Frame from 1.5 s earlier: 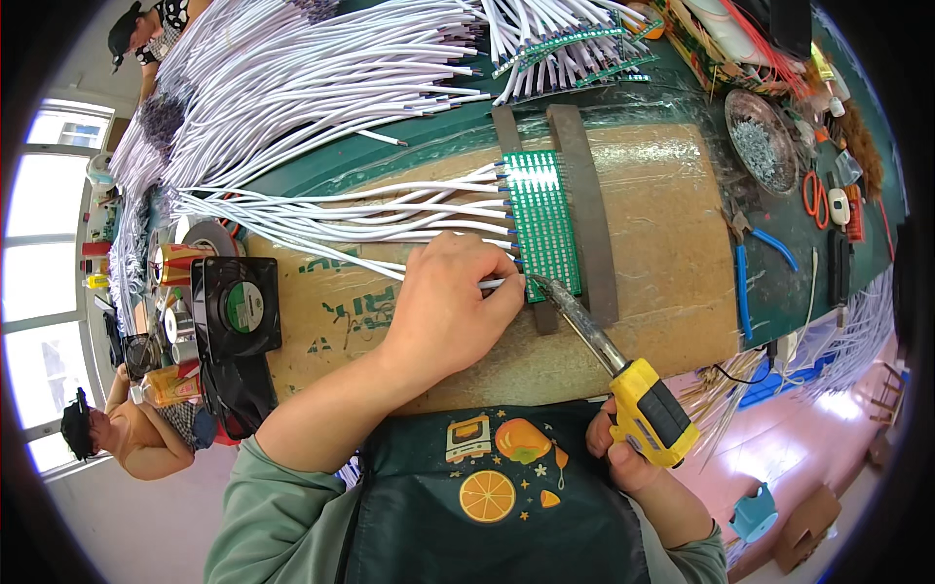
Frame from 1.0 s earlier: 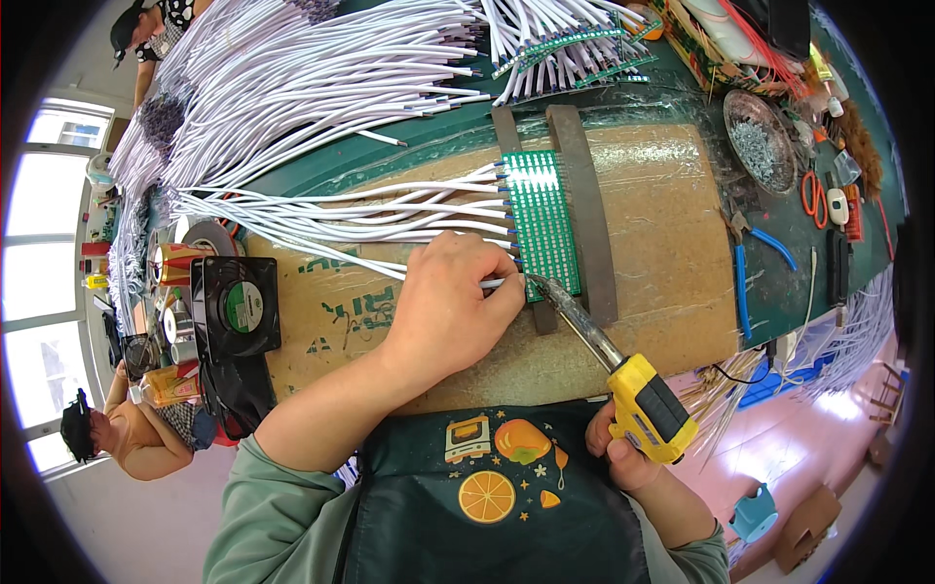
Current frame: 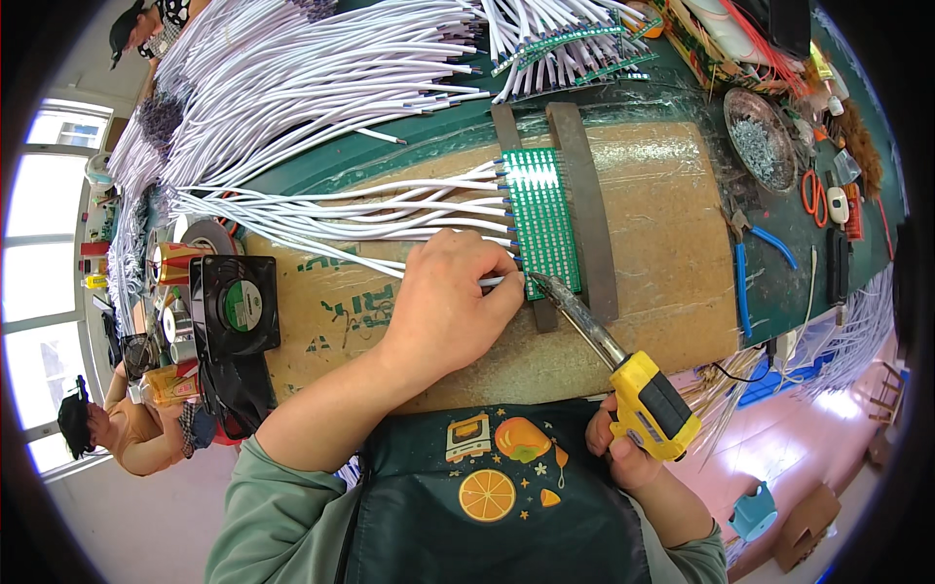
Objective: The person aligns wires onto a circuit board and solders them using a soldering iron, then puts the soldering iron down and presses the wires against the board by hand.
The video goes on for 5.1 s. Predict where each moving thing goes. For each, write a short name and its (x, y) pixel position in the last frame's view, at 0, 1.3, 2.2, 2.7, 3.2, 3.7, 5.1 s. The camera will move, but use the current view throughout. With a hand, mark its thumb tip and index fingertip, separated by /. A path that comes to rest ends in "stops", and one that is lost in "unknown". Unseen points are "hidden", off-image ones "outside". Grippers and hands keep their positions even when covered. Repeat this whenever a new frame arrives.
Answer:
yellow soldering iron: (637, 387) (654, 395) (639, 402) (636, 402) (736, 363) (804, 214) (799, 189)
bundle of white wires: (358, 219) (359, 219) (362, 220) (359, 221) (356, 217) (344, 217) (323, 216)
left hand: (512, 279)/(500, 278) (495, 300)/(497, 283) (516, 296)/(501, 297) (514, 299)/(499, 298) (515, 298)/(500, 295) (510, 300)/(495, 296) (509, 176)/(494, 161)
right hand: (608, 444)/(603, 403) (621, 454)/(616, 402) (601, 453)/(600, 444) (597, 453)/(602, 450) (721, 432)/(690, 360) (808, 228)/(786, 230) (804, 247)/(818, 236)

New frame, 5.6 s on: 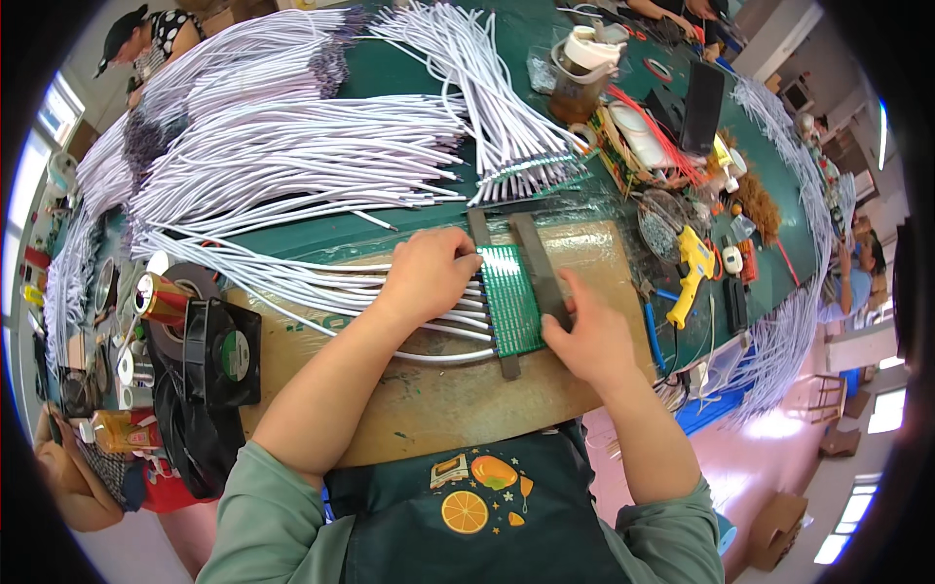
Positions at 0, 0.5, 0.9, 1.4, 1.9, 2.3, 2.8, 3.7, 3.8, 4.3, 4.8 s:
green circuit board: (510, 301) (520, 311) (521, 319) (522, 319) (525, 322) (527, 294) (524, 300) (532, 285) (531, 280) (536, 289) (542, 287)
bundle of white wires: (314, 279) (308, 282) (305, 288) (309, 289) (317, 290) (315, 284) (330, 283) (341, 273) (342, 272) (338, 281) (341, 282)
dark gray bar: (542, 273) (579, 318) stops
left hand: (474, 258)/(463, 254) (477, 273)/(474, 266) (485, 278)/(478, 272) (486, 277)/(471, 277) (481, 276)/(472, 276) (484, 259)/(477, 257) (487, 347)/(476, 333) (481, 331)/(467, 322) (485, 339)/(471, 327) (510, 346)/(508, 359) (512, 341)/(517, 345)
right hand: (548, 323)/(566, 275) (513, 268)/(507, 232) (505, 275)/(508, 270) (503, 272)/(514, 267) (507, 268)/(518, 267) (537, 260)/(515, 242) (532, 289)/(523, 279) (544, 293)/(533, 273) (553, 306)/(534, 281) (555, 322)/(543, 292) (532, 344)/(530, 328)

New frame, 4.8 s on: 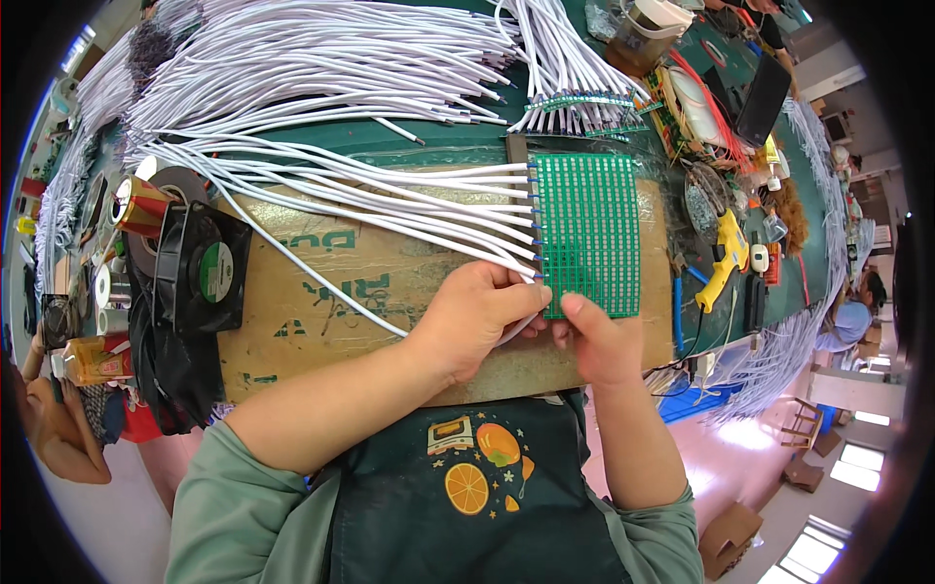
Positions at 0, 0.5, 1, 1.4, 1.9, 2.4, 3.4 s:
green circuit board: (587, 235) (589, 243) (588, 247) (588, 250) (573, 265) (569, 271) (569, 272)
bundle of white wires: (354, 194) (353, 193) (352, 193) (350, 187) (334, 191) stops
left hand: (543, 290)/(545, 295) (548, 297)/(551, 302) (542, 299)/(545, 306) (544, 302)/(547, 306) (515, 263)/(503, 249) (524, 260)/(503, 256) (525, 266)/(503, 255)
right hand: (565, 297)/(564, 279) (561, 302)/(561, 281) (552, 309)/(548, 290) (629, 282)/(596, 259) (570, 258)/(554, 239) (562, 267)/(553, 248) (565, 265)/(555, 250)

